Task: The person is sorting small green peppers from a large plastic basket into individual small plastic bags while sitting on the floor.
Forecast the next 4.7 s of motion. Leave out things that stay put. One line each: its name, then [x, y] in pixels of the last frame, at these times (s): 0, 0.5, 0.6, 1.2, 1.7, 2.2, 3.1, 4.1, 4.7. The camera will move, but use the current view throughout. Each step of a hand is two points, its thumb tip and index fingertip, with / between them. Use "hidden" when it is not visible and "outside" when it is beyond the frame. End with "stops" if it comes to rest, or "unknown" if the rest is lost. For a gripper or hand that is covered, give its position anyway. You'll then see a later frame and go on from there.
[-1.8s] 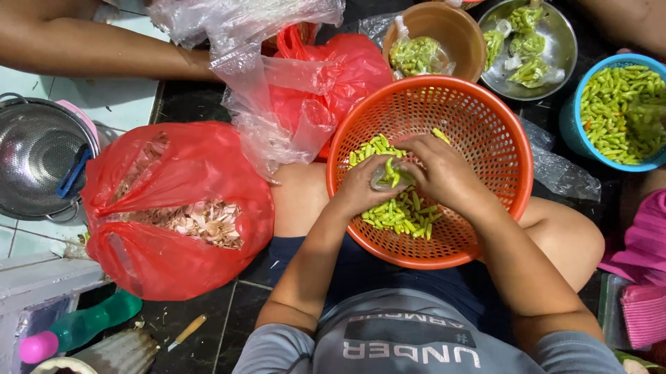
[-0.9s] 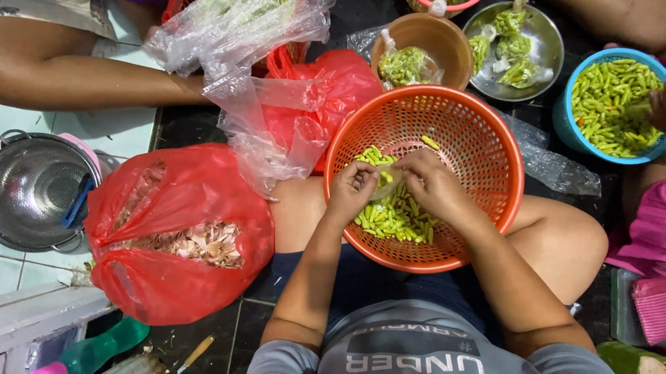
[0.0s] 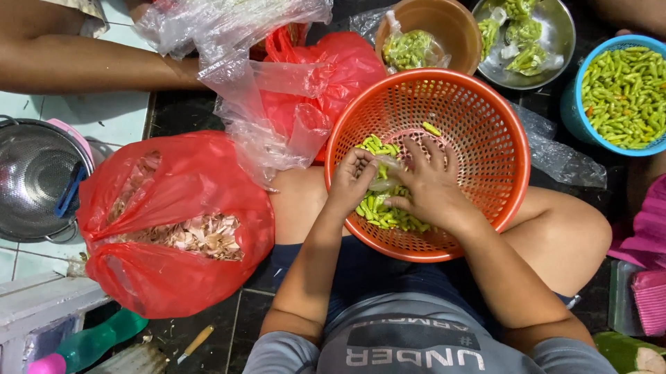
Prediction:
small clear plastic bag: [384, 177] [386, 173] [385, 173] [387, 173] [382, 175] [391, 174] [420, 162] [429, 151] [433, 155]
left hand: [375, 163]/[375, 160] [376, 162]/[376, 159] [375, 162]/[376, 158] [376, 162]/[376, 158] [374, 163]/[375, 159] [407, 202]/[395, 155] [393, 198]/[394, 173] [395, 198]/[392, 170] [413, 202]/[383, 139]
right hand: [385, 200]/[394, 180] [381, 226]/[387, 190] [386, 225]/[385, 195] [422, 186]/[416, 180] [397, 180]/[387, 174] [410, 164]/[408, 161] [504, 116]/[499, 112] [497, 136]/[497, 128] [414, 137]/[400, 159]

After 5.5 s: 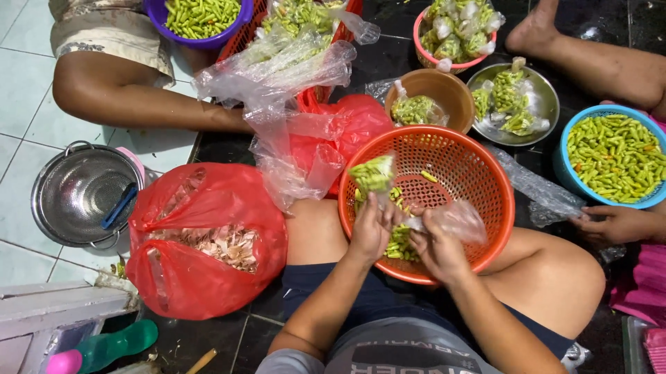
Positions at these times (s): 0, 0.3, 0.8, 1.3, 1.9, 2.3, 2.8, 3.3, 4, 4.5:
small clear plastic bag: [395, 197] [421, 256] [423, 245] [406, 231] [406, 245] [403, 245] [416, 246] [403, 177] [441, 107] [441, 107]
small clear plastic bag: hidden hidden hidden hidden hidden hidden hidden hidden [345, 166] [385, 189]
left hand: [365, 189]/[387, 213] [408, 267]/[430, 220] [409, 240]/[395, 187] [403, 228]/[382, 184] [418, 242]/[418, 214] [419, 242]/[427, 218] [409, 235]/[422, 223] [387, 199]/[386, 178] [341, 168]/[336, 167] [408, 217]/[396, 214]
right hand: [429, 211]/[419, 217] [414, 231]/[412, 229] [417, 224]/[408, 222] [415, 243]/[415, 225] [417, 234]/[417, 228] [411, 233]/[421, 233] [413, 224]/[419, 216] [406, 163]/[415, 156] [368, 160]/[371, 140] [424, 199]/[421, 190]

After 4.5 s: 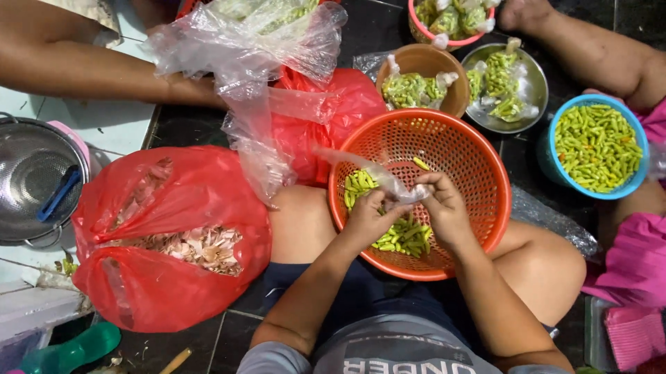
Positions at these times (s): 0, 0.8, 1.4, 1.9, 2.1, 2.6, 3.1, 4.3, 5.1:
small clear plastic bag: [383, 179] [403, 191] [407, 192] [414, 195] [409, 200] [410, 207] [406, 208] [391, 187] [391, 189]
left hand: [409, 211]/[395, 207] [398, 211]/[389, 197] [405, 216]/[398, 207] [397, 206]/[397, 186] [399, 216]/[406, 190] [403, 212]/[407, 200] [409, 227]/[413, 194] [402, 202]/[385, 162] [398, 209]/[392, 164]
right hand: [423, 190]/[421, 180] [421, 204]/[418, 204] [423, 210]/[432, 198] [432, 212]/[432, 198] [421, 223]/[418, 203] [414, 226]/[409, 219] [423, 211]/[417, 205] [392, 233]/[390, 201] [413, 206]/[406, 191]

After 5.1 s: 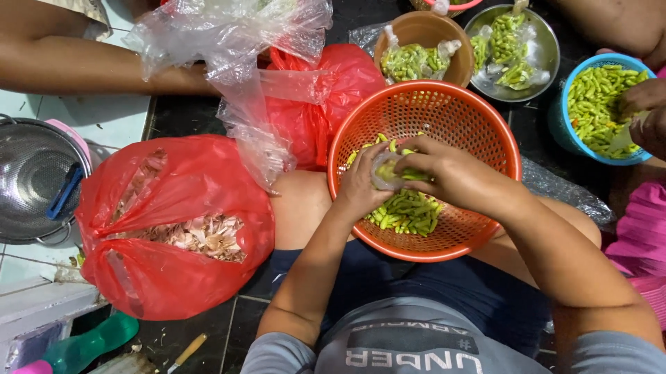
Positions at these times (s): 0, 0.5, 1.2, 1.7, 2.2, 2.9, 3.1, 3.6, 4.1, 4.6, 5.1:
right hand: [409, 186]/[401, 171] [403, 179]/[390, 174] [409, 181]/[415, 166] [410, 220]/[405, 197] [426, 209]/[412, 193] [393, 169]/[381, 159] [398, 180]/[389, 168] [426, 152]/[419, 147] [381, 223]/[389, 193] [411, 221]/[405, 213] [392, 176]/[388, 170]

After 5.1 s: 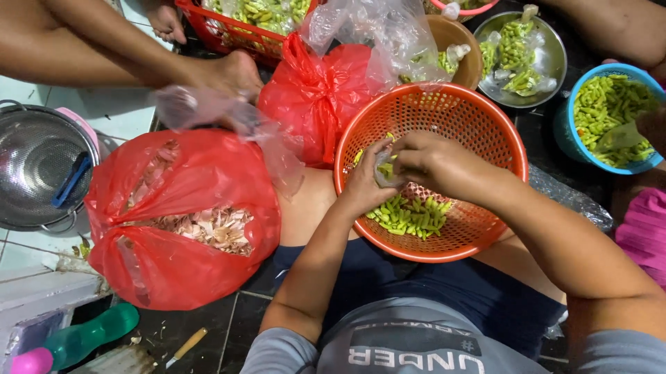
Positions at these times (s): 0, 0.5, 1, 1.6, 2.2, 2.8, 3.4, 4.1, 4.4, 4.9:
small clear plastic bag: [389, 169] [390, 167] [377, 154] [392, 168] [386, 169] [392, 166] [397, 184] [419, 160] [410, 191] [432, 158]
handful of small green peppers: hidden hidden hidden [435, 172] [389, 167] hidden hidden hidden hidden hidden
left hand: [399, 189]/[389, 141] [404, 184]/[385, 138] [392, 163]/[366, 128] [403, 186]/[390, 141] [398, 188]/[388, 141] [404, 203]/[387, 140] [400, 201]/[400, 185] [389, 199]/[396, 173] [391, 211]/[402, 187] [413, 205]/[406, 161]
right hand: [401, 175]/[397, 169] [428, 163]/[425, 156] [408, 234]/[402, 204] [439, 184]/[418, 164] [402, 170]/[384, 163] [409, 153]/[407, 146] [407, 171]/[406, 168] [494, 112]/[495, 102] [441, 186]/[432, 169] [432, 193]/[436, 147]

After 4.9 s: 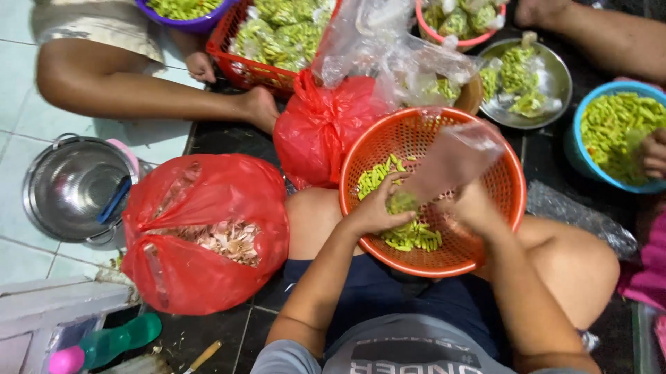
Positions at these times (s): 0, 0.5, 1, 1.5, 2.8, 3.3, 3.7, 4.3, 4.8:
small clear plastic bag: [437, 175] [454, 213] [393, 160] [441, 222] [431, 224] [426, 229] [432, 226] [501, 88] [487, 85]
left hand: [417, 219]/[411, 178] [418, 206]/[433, 220] [389, 165]/[409, 196] [453, 243]/[473, 215] [445, 223]/[458, 204] [434, 215]/[438, 205] [440, 220]/[440, 199] [495, 79]/[499, 62] [434, 105]/[426, 74]
right hand: [439, 208]/[443, 165] [429, 212]/[424, 205] [451, 189]/[435, 187] [436, 220]/[428, 208] [431, 218]/[441, 184] [438, 217]/[440, 214] [444, 233]/[447, 205] [493, 184]/[508, 160] [473, 186]/[481, 161]

